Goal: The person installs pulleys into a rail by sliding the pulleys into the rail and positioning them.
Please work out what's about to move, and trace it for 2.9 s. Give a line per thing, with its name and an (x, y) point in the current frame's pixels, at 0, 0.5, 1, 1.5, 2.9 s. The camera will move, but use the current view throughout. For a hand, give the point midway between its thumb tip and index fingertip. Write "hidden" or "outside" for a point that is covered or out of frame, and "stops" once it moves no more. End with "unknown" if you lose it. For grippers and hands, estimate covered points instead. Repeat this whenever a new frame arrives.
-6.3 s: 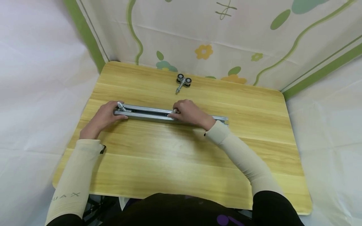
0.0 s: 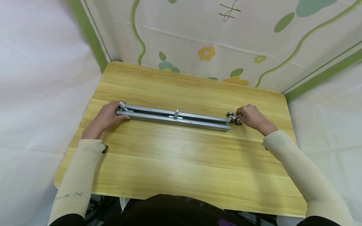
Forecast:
metal roller pulley with bolt: (235, 118) (237, 123) (237, 126) (234, 127) (223, 122)
right hand: (238, 116) (240, 121) (239, 125) (237, 125) (223, 122)

